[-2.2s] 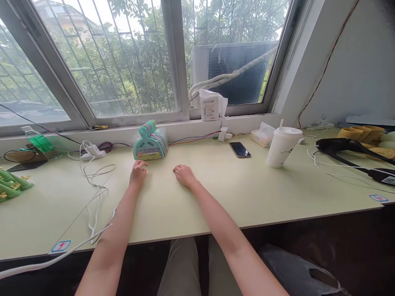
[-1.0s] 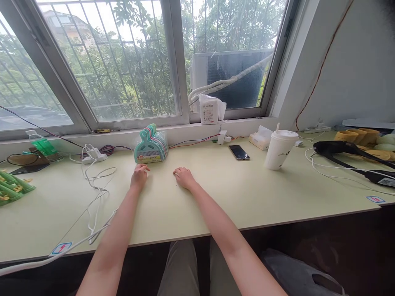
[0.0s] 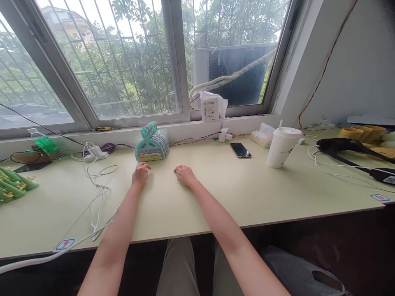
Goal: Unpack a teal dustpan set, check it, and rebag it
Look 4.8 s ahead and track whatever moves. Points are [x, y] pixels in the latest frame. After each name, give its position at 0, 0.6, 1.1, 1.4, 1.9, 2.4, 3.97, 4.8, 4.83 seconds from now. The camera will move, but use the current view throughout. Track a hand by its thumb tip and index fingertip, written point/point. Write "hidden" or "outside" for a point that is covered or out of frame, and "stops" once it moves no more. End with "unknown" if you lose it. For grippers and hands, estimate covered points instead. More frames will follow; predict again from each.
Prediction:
teal dustpan: [149, 149] [149, 149] [149, 149] [149, 149] [176, 158] [179, 153] [196, 160] [176, 167] [178, 167]
small teal brush: [149, 148] [149, 148] [149, 148] [149, 148] [176, 156] [178, 152] [194, 158] [176, 166] [178, 165]
colorful paper label: [150, 157] [150, 157] [150, 157] [150, 156] [175, 167] [187, 160] [199, 165] [202, 160] [217, 158]
clear plastic bag: [149, 147] [149, 147] [149, 147] [149, 147] [173, 156] [176, 150] [146, 164] [136, 173] [136, 173]
left hand: [144, 171]/[151, 170] [144, 171]/[150, 167] [140, 160]/[134, 159] [143, 156]/[134, 157] [172, 165]/[173, 164] [179, 166]/[178, 161] [139, 171]/[127, 167] [165, 164]/[167, 162] [165, 164]/[168, 162]
right hand: [178, 172]/[174, 172] [178, 172]/[174, 172] [177, 173]/[173, 173] [175, 172]/[171, 171] [181, 162]/[179, 159] [194, 161]/[192, 164] [205, 162]/[206, 162] [205, 159]/[203, 163] [208, 158]/[205, 162]

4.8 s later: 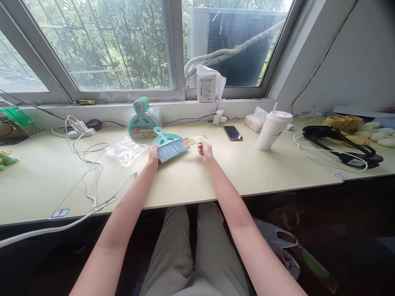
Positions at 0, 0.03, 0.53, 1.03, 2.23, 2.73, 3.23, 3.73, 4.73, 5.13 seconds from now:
teal dustpan: [169, 146] [171, 146] [181, 149] [179, 150] [175, 157] [179, 155] [194, 156] [196, 157] [196, 157] [192, 158]
small teal brush: [169, 145] [170, 145] [181, 147] hidden [209, 156] [213, 156] [192, 154] stops
colorful paper label: [195, 141] [210, 139] [245, 151] stops
left hand: [158, 143]/[160, 141] [158, 143]/[161, 142] [174, 143]/[177, 143] [168, 145]/[170, 143] [163, 150]/[161, 153] [165, 151]/[164, 156] [175, 154]/[173, 143] [174, 156]/[180, 155] [173, 154]/[179, 149] [183, 149]/[189, 148]
right hand: [198, 140]/[196, 144] [201, 139]/[198, 142] [188, 144]/[188, 145] unknown

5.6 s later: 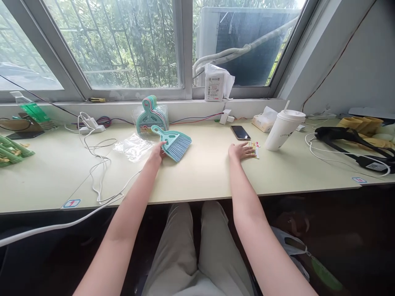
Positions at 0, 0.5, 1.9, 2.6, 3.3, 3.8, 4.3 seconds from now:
teal dustpan: [175, 145] [176, 146] [171, 145] [179, 144] [182, 139] stops
colorful paper label: [254, 150] [193, 150] [193, 154] [185, 145] stops
left hand: [167, 142]/[167, 142] [167, 143]/[167, 142] [161, 140]/[164, 138] [171, 138]/[176, 137] [180, 145]/[177, 137] [179, 147]/[177, 137] [163, 136]/[169, 137]
right hand: [235, 145]/[246, 142] [195, 150]/[190, 149] [193, 151]/[199, 145] [190, 139]/[191, 132] [189, 141]/[192, 136] [187, 143]/[187, 142] [186, 145]/[187, 143]

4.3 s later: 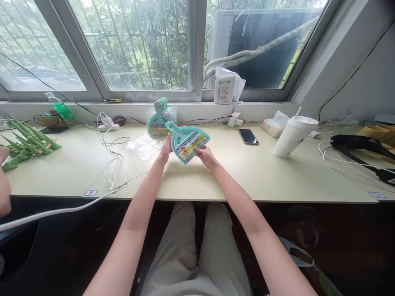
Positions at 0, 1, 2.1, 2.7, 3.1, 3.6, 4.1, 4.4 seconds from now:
teal dustpan: [188, 141] [195, 147] [187, 151] [192, 143] [191, 138] [197, 135] stops
small teal brush: [187, 139] [193, 144] [186, 150] [191, 140] [189, 135] [196, 133] stops
colorful paper label: [192, 146] [198, 148] [192, 153] [195, 146] [195, 142] [199, 141] stops
clear plastic bag: [144, 146] [166, 145] [168, 140] [171, 134] [179, 127] [189, 129] [191, 129] [193, 128]
left hand: [172, 135]/[177, 136] [176, 150]/[175, 150] [173, 144]/[174, 145] [183, 141]/[183, 142] [161, 131]/[160, 129] [183, 139]/[190, 138] [188, 141]/[192, 137] [190, 145]/[189, 135]
right hand: [193, 146]/[194, 144] [200, 150]/[200, 145] [193, 154]/[193, 150] [195, 147]/[197, 143] [195, 144]/[196, 142] [198, 142]/[201, 140] stops

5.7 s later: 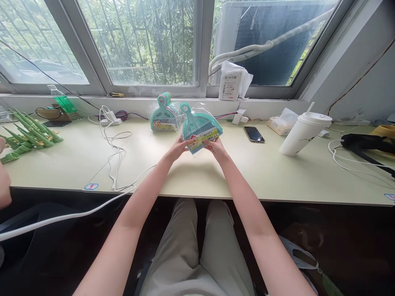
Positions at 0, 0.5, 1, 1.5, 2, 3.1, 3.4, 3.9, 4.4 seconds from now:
left hand: [193, 142]/[193, 131] [193, 141]/[192, 132] [193, 141]/[192, 132] [198, 140]/[201, 135] [194, 141]/[195, 135] [194, 143]/[193, 136] [195, 143]/[194, 137] [196, 145]/[196, 138] [190, 142]/[190, 135]
right hand: [202, 140]/[206, 134] [201, 141]/[207, 134] [202, 139]/[207, 136] [207, 137]/[211, 133] [205, 139]/[208, 135] [207, 139]/[207, 137] [211, 137]/[209, 136] [217, 135]/[211, 135] [214, 133]/[206, 139]

